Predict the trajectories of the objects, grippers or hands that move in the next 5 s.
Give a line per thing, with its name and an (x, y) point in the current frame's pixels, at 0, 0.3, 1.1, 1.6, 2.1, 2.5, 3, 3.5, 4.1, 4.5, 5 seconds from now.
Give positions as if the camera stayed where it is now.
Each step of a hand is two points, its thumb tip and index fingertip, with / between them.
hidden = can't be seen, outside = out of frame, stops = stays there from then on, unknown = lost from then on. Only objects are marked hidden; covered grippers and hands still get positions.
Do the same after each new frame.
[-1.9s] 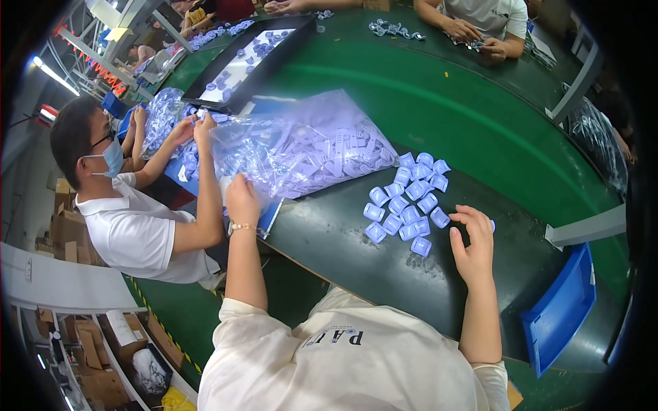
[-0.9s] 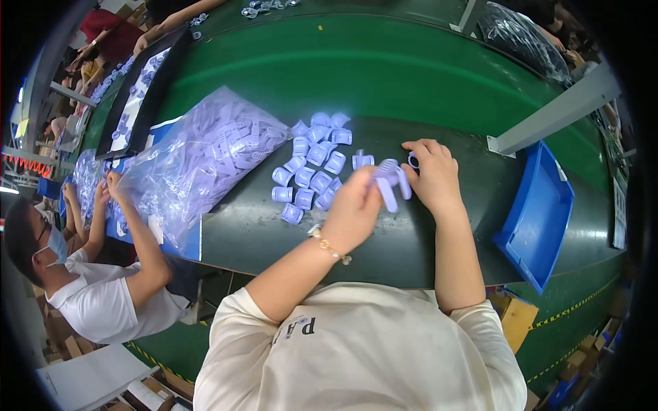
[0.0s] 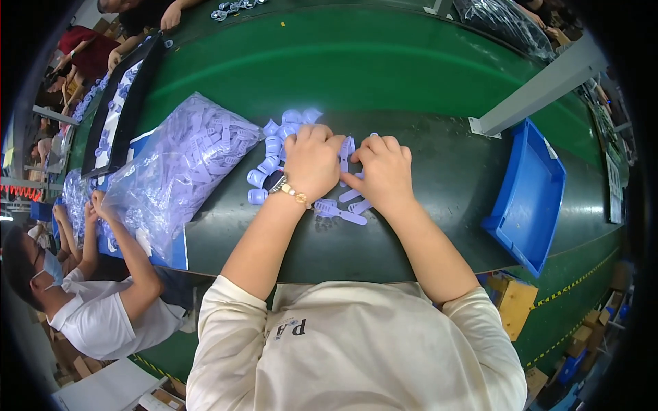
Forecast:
curved purple plastic shell: hidden hidden (336, 143) (333, 147) (342, 161) (345, 162) (331, 147) (332, 147) (333, 150) (339, 152) (339, 158)
slotted purple plastic strap: (345, 160) (345, 162) (372, 155) (360, 155) (354, 159) (350, 164) (343, 175) (342, 172) (346, 168) stops
left hand: (331, 156)/(338, 141) (331, 160)/(334, 141) (328, 150)/(338, 149) (323, 151)/(330, 152) (338, 168)/(340, 158) (339, 168)/(346, 153) (321, 153)/(327, 145) (324, 154)/(329, 145) (329, 159)/(328, 145) (332, 166)/(330, 153) (331, 167)/(330, 158)
right hand: (350, 176)/(357, 163) (347, 176)/(353, 164) (369, 150)/(365, 146) (363, 154)/(361, 153) (358, 164)/(356, 158) (359, 165)/(359, 162) (345, 177)/(346, 181) (344, 176)/(346, 182) (347, 170)/(346, 175) (351, 166)/(347, 164) (349, 170)/(347, 169)

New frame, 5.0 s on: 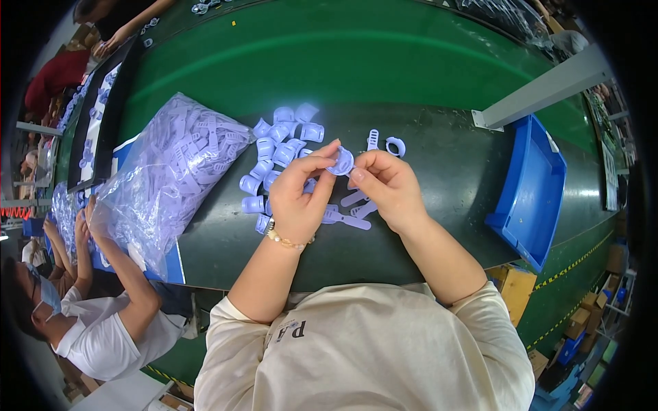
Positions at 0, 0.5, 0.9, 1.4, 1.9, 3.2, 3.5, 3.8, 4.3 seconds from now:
curved purple plastic shell: (340, 161) (346, 169) (348, 167) (344, 162) (343, 165) (352, 174) (351, 169) (360, 171) (367, 175)
slotted purple plastic strap: (350, 171) (351, 173) (349, 182) hidden hidden (363, 163) (362, 165) (367, 159) (367, 160)
left hand: (331, 170)/(330, 162) (330, 170)/(335, 161) (329, 162)/(332, 135) (341, 173)/(344, 146) (342, 175)/(340, 142) (340, 172)/(348, 155) (352, 183)/(348, 146) (354, 184)/(355, 145) (354, 187)/(363, 152)
right hand: (352, 174)/(349, 173) (348, 178)/(351, 168) (344, 187)/(351, 180) (345, 184)/(349, 177) (353, 175)/(355, 172) (359, 170)/(368, 151) (361, 164)/(371, 147) (365, 158)/(374, 144) (373, 152)/(375, 145)

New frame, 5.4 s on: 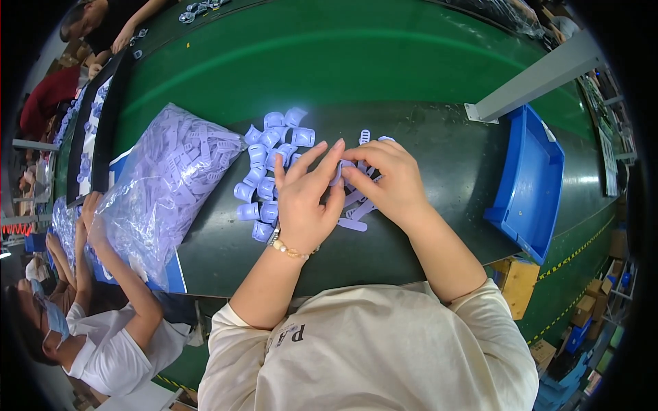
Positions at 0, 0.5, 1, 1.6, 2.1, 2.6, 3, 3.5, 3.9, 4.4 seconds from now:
curved purple plastic shell: (343, 170) (338, 163) (338, 161) (338, 162) (339, 164) (333, 172) (339, 182) (340, 181) (349, 188) (328, 162)
slotted purple plastic strap: hidden (339, 172) (336, 172) (338, 172) (345, 170) (344, 171) (354, 182) (346, 175) (359, 164) (351, 168)
left hand: (336, 182)/(338, 142) (331, 179)/(315, 133) (329, 176)/(331, 149) (327, 176)/(333, 152) (329, 175)/(334, 152) (329, 178)/(339, 164) (330, 185)/(345, 178) (340, 186)/(345, 169) (343, 190)/(352, 177) (329, 182)/(338, 176)
right hand: (348, 173)/(348, 158) (346, 176)/(349, 168) (343, 178)/(350, 174) (343, 177)/(350, 172) (346, 177)/(352, 168) (347, 175)/(356, 167) (338, 196)/(339, 170) (352, 173)/(342, 172) (358, 156)/(357, 161) (352, 171)/(342, 169)

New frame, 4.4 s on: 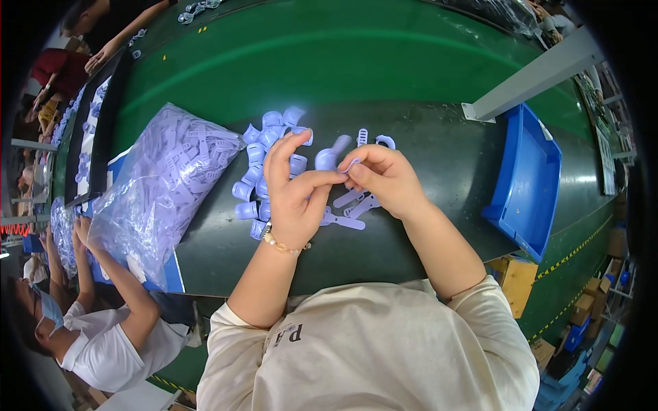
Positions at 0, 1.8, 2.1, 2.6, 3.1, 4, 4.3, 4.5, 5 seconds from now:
curved purple plastic shell: (326, 160) (332, 159) (338, 160) (338, 159) (328, 151) (348, 149) stops
slotted purple plastic strap: (349, 166) (342, 176) (343, 166) (341, 166) (334, 158) (357, 149) stops
left hand: (327, 181)/(335, 174) (331, 172)/(330, 168) (337, 177)/(334, 169) (335, 178)/(333, 168) (330, 168)/(332, 160) (345, 166)/(341, 164) (344, 163)/(346, 164) (346, 165)/(345, 165) (349, 172)/(345, 166)
right hand: (350, 169)/(340, 167) (346, 177)/(350, 171) (345, 170)/(352, 167) (346, 163)/(349, 162) (345, 169)/(350, 159) (358, 165)/(360, 159) (361, 165)/(362, 162) stops

